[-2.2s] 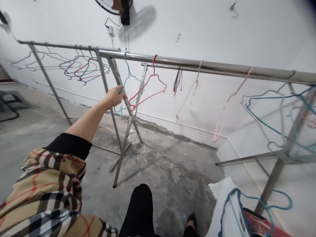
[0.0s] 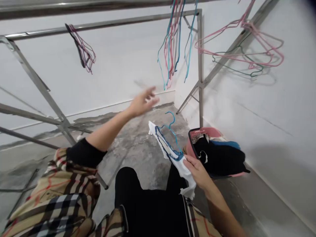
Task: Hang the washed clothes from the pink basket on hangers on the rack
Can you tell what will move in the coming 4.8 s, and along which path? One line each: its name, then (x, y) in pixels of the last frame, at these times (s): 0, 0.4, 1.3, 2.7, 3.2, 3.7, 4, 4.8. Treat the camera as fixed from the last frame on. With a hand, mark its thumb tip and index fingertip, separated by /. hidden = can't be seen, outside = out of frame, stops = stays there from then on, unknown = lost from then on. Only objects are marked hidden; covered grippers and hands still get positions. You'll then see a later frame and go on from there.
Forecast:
white top with blue trim: (174, 155) (152, 155) (137, 158) (116, 168) (119, 166) (115, 163) (113, 161) (141, 158)
blue hanger: (169, 132) (140, 131) (122, 149) (143, 164) (144, 162) (160, 169) (166, 151) (164, 140)
left hand: (159, 97)/(156, 87) (123, 137)/(125, 135) (102, 163)/(105, 160) (112, 160)/(108, 158) (117, 155)/(117, 157) (109, 148)/(111, 149) (110, 148)/(111, 147) (124, 156)/(123, 151)
right hand: (182, 159)/(175, 157) (166, 143)/(165, 142) (169, 138)/(166, 133) (145, 167)/(141, 168) (141, 165)/(142, 162) (164, 160)/(161, 163) (165, 153)/(163, 149) (160, 140)/(158, 136)

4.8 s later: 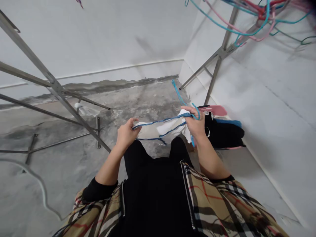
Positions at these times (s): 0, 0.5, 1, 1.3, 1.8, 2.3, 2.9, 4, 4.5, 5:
white top with blue trim: (160, 130) (151, 136) (147, 135) (149, 136) (151, 135) (158, 135) (163, 131) (162, 130) (162, 132) (154, 132)
blue hanger: (189, 113) (190, 129) (176, 138) (169, 134) (174, 111) (172, 106) (150, 109) (145, 109) (147, 111) (149, 111)
left hand: (140, 127)/(138, 122) (145, 123)/(145, 124) (145, 122)/(146, 121) (152, 131)/(156, 124) (150, 121)/(153, 115) (152, 120)/(152, 113) (133, 120)/(133, 114) (130, 121)/(129, 116) (131, 124)/(131, 119) (133, 120)/(134, 116)
right hand: (184, 113)/(181, 108) (190, 128)/(185, 125) (181, 137)/(174, 137) (165, 129)/(159, 131) (181, 119)/(185, 113) (168, 127)/(167, 126) (192, 119)/(189, 120) (199, 116)/(195, 117) (198, 116)/(194, 116) (185, 125)/(182, 120)

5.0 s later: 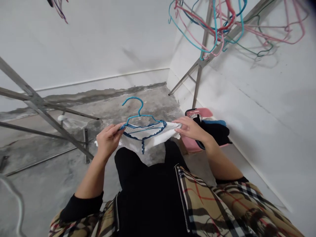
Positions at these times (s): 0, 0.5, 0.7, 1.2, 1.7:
white top with blue trim: (146, 138) (154, 134) (147, 136) (149, 138) (129, 134)
blue hanger: (140, 118) (150, 108) (151, 103) (137, 111) (114, 109)
left hand: (124, 128)/(125, 125) (109, 126)/(110, 123) (98, 119)/(98, 116) (110, 119)/(114, 116) (140, 132)/(137, 123)
right hand: (175, 129)/(172, 124) (189, 122)/(185, 124) (186, 125)/(182, 126) (176, 129)/(174, 130) (152, 131)/(151, 131)

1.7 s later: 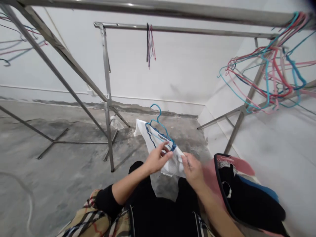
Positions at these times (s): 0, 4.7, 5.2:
white top with blue trim: (160, 150) (100, 93) (100, 93)
black dress with lace collar: (252, 201) (199, 180) (218, 225)
left hand: (172, 152)/(170, 144) (175, 169)/(179, 169) unknown
right hand: (182, 157)/(179, 156) (208, 195)/(200, 177) (207, 222)/(192, 214)

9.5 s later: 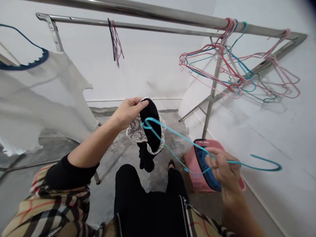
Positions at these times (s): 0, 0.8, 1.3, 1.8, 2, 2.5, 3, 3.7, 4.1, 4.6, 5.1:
black dress with lace collar: (147, 135) (145, 142) (157, 140) (149, 141) (153, 144) (153, 147) (150, 147) (150, 148) (154, 152) (158, 152) (155, 151)
turquoise wire hanger: (197, 153) (180, 153) (180, 125) (163, 119) (149, 116) (144, 121) (147, 125) (148, 123) (157, 122) (163, 126) (162, 127)
left hand: (150, 102)/(150, 109) (173, 139)/(175, 136) (163, 118)/(164, 115) (147, 115)/(147, 110) (138, 115)/(136, 109) (134, 123)/(134, 116) (133, 124)/(133, 120) (136, 125)/(136, 123) (130, 122)/(133, 119) (140, 131)/(144, 123) (144, 130)/(148, 127)
right hand: (215, 152)/(204, 147) (178, 140)/(173, 144) (193, 141)/(196, 137) (179, 139)/(178, 138) (185, 139)/(183, 136) (190, 135)/(189, 134) unknown

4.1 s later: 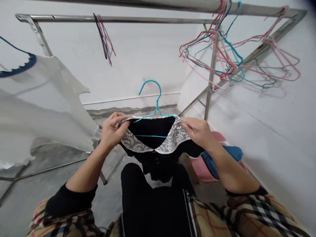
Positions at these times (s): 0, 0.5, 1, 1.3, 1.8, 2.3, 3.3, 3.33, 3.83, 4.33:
black dress with lace collar: (156, 148) (160, 148) (157, 147) (157, 148) (147, 147) (141, 135) (111, 102) stops
turquoise wire hanger: (157, 118) (162, 122) (163, 123) (168, 124) (149, 114) (115, 57) hidden hidden hidden hidden
left hand: (128, 120)/(131, 118) (139, 129)/(143, 121) (144, 127)/(148, 124) (144, 126)/(149, 123) (128, 116)/(130, 112) (122, 116)/(113, 102) (147, 137)/(147, 132) (150, 137)/(150, 133) (175, 137)/(176, 135) (180, 135)/(180, 134)
right hand: (180, 125)/(175, 121) (186, 127)/(181, 122) (191, 126)/(184, 124) (183, 131)/(180, 123) (186, 139)/(180, 135) (159, 98)/(155, 97) (163, 138)/(162, 133) (170, 141)/(169, 137) (210, 159)/(213, 158) (205, 145)/(205, 145)

